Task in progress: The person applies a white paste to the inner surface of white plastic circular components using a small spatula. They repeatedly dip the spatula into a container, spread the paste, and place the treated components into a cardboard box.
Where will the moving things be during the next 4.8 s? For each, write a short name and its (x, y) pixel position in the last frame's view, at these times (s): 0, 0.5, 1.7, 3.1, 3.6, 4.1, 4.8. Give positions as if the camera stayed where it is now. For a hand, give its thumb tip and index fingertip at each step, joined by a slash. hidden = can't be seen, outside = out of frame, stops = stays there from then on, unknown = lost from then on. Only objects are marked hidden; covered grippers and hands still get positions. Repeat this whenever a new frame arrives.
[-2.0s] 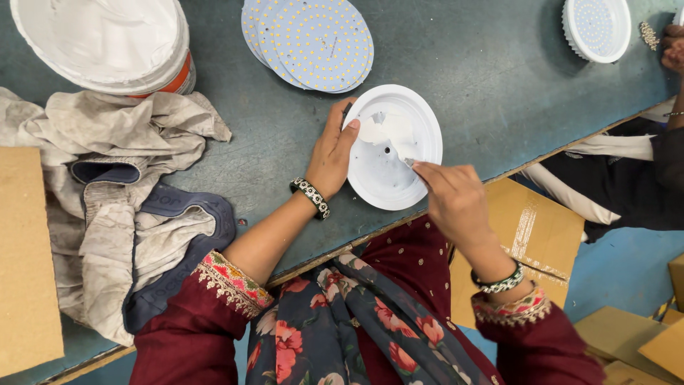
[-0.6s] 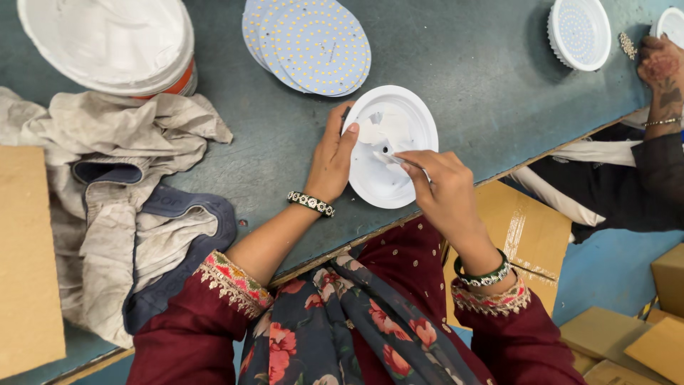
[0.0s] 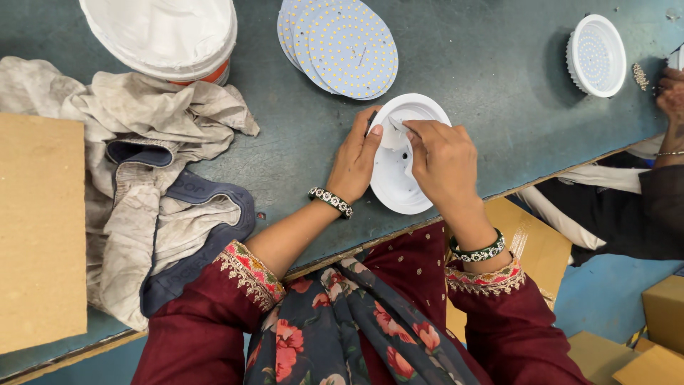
small flat metal spatula: (398, 125) (391, 159) (430, 181) (468, 180) (472, 177) (458, 178) (475, 173)
white round plastic housing: (410, 153) (413, 155) (409, 157) (405, 157) (419, 180) stops
round LED board: (352, 49) (352, 49) (352, 49) (352, 49) (369, 48) (360, 39) (432, 132)
left hand: (376, 126)/(379, 109) (376, 126)/(380, 110) (372, 128)/(375, 111) (370, 136)/(370, 121) (390, 89)/outside (377, 89)/(369, 7) (328, 94)/(400, 53)
right hand: (413, 134)/(406, 123) (414, 172)/(397, 159) (459, 192)/(438, 186) (473, 188)/(478, 182) (478, 187)/(482, 176) (471, 185)/(468, 171) (487, 186)/(482, 171)

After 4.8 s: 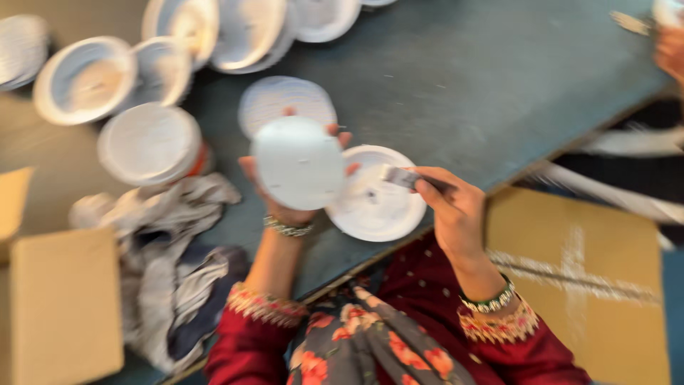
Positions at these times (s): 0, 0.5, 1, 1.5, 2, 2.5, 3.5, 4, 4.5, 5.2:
small flat metal spatula: (404, 178) (322, 191) (324, 214) (345, 166) (321, 146) (312, 171) (299, 163) (318, 148) (298, 157) (280, 193)
round LED board: (298, 163) (295, 184) (285, 180) (298, 185) (301, 189) (293, 188) (284, 186) (287, 187) (283, 187) (282, 182)
left hand: (235, 160)/(288, 113) (275, 193)/(298, 120) (278, 191)/(274, 126) (281, 193)/(309, 121) (295, 201)/(320, 127) (284, 186)/(304, 128) (275, 189)/(297, 123) (282, 197)/(304, 123) (281, 191)/(301, 123) (258, 190)/(296, 127)
right hand: (418, 186)/(411, 174) (340, 205)/(330, 194) (346, 224)/(332, 217) (360, 170)/(352, 160) (342, 158)/(332, 148) (328, 186)/(318, 175) (333, 176)/(309, 164) (335, 154)/(320, 141) (321, 170)/(311, 157) (306, 206)/(288, 199)

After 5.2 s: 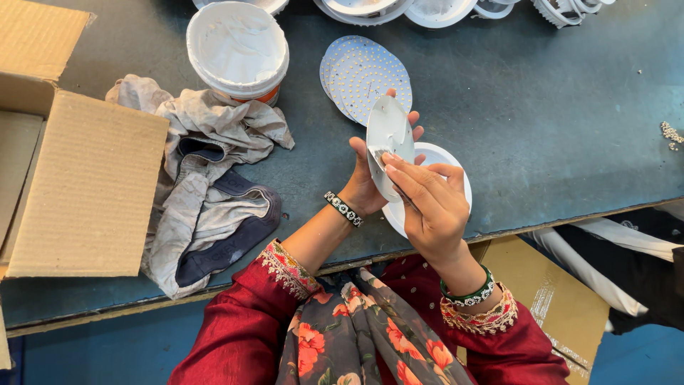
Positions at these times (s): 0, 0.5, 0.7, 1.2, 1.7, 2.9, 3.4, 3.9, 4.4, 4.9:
small flat metal spatula: (382, 157) (379, 177) (382, 190) (432, 152) (419, 186) hidden (408, 134) (420, 130) (411, 185) (399, 206)
round LED board: (390, 147) (384, 143) (382, 144) (399, 152) (390, 149) (416, 156) (397, 154) (396, 144) (394, 145) (386, 141)
left hand: (346, 146)/(388, 99) (347, 130)/(380, 93) (341, 123)/(382, 93) (365, 133)/(398, 92) (358, 133)/(395, 90) (403, 134)/(420, 121) (373, 136)/(406, 104) (365, 125)/(401, 90) (360, 127)/(395, 90) (352, 121)/(380, 88)
right hand: (399, 179)/(392, 167) (392, 203)/(387, 186) (403, 213)/(389, 201) (451, 175)/(449, 158) (438, 203)/(432, 188) unknown

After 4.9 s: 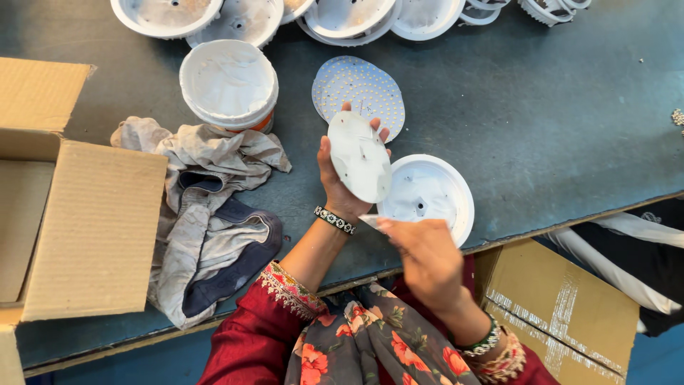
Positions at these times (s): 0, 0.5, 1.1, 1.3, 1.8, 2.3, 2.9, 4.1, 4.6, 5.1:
small flat metal spatula: (372, 221) (280, 67) (281, 53) (281, 49) (281, 39) (341, 43) (382, 154) (423, 161) (411, 166) (395, 163)
round LED board: (359, 156) (373, 161) (363, 154) (359, 156) (359, 157) (354, 153) (350, 152) (356, 156) (377, 165) (362, 159)
left hand: (321, 140)/(349, 104) (330, 135)/(382, 109) (322, 131)/(369, 105) (319, 132)/(362, 104) (312, 133)/(356, 105) (303, 132)/(348, 99) (306, 138)/(347, 96) (317, 149)/(364, 100) (351, 167)/(393, 113) (319, 135)/(370, 106)
right hand: (398, 229)/(390, 215) (310, 73)/(289, 74) (254, 73)/(261, 71) (247, 58)/(239, 68) (302, 44)/(290, 30) (365, 53)/(362, 34) (401, 167)/(391, 155) (436, 173)/(427, 164) (432, 176)/(422, 169) (417, 178)/(408, 169)

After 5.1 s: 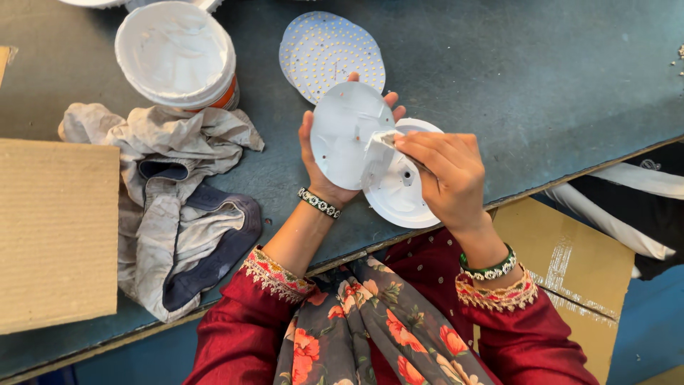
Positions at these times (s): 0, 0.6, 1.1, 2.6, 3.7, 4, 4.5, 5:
small flat metal spatula: (389, 139) (386, 169) (393, 141) (389, 177) (453, 203) (505, 199) (519, 203) (549, 210)
white round plastic housing: (409, 173) (409, 173) (409, 173) (409, 173) (409, 173) (409, 173) (396, 173) (513, 55)
round LED board: (353, 136) (348, 135) (358, 141) (349, 139) (445, 142) (453, 174) (406, 177) (506, 59)
left hand: (302, 113)/(357, 75) (298, 113)/(348, 78) (313, 124)/(360, 83) (303, 128)/(340, 88) (410, 132)/(417, 74) (451, 199)/(456, 134) (367, 160)/(350, 133) (486, 78)/(471, 53)
right hand: (414, 153)/(404, 144) (409, 181)/(395, 177) (416, 155)/(409, 146) (401, 191)/(397, 182) (466, 210)/(464, 200) (511, 206)/(514, 195) (535, 213)/(535, 202) (562, 221)/(558, 210)

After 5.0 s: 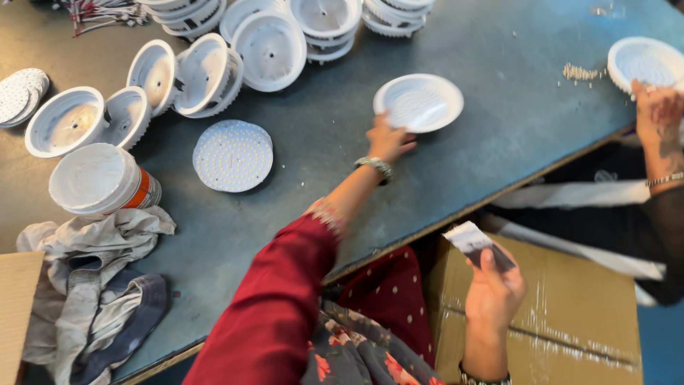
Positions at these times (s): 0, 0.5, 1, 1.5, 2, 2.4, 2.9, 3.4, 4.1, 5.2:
small flat metal spatula: (474, 244) (496, 178) (495, 164) (492, 190) (439, 209) (424, 228) (380, 227) (269, 220) (223, 195) (148, 192)
white round plastic housing: (419, 103) (500, 42) (500, 42) (500, 42) (500, 42) (500, 42) (500, 42) (500, 42) (500, 42) hidden
round LED board: (419, 107) (497, 42) (497, 42) (497, 42) (497, 42) (497, 42) (497, 42) (497, 42) hidden hidden
stack of white round housings: (398, 15) (409, 16) (412, 18) (361, 108) (326, 139) stops
white round plastic housing: hidden outside outside (373, 80) (324, 114) (326, 114) (292, 223) (301, 236) (304, 233) (292, 236)
left hand: (402, 128)/(386, 111) (406, 58)/(410, 39) (400, 51)/(403, 48) (357, 144)/(351, 138) (308, 131)/(281, 113) (291, 105)/(281, 98) (259, 193)/(254, 183) (268, 211)/(275, 204) (270, 209)/(274, 199) (256, 211)/(266, 203)
right hand: (488, 253)/(487, 241) (507, 183)/(507, 176) (507, 165)/(506, 158) (502, 194)/(504, 185) (450, 214)/(450, 205) (439, 233)/(435, 223) (393, 234)/(387, 221) (290, 230)/(271, 223) (243, 197)/(222, 189) (135, 171)/(134, 182)

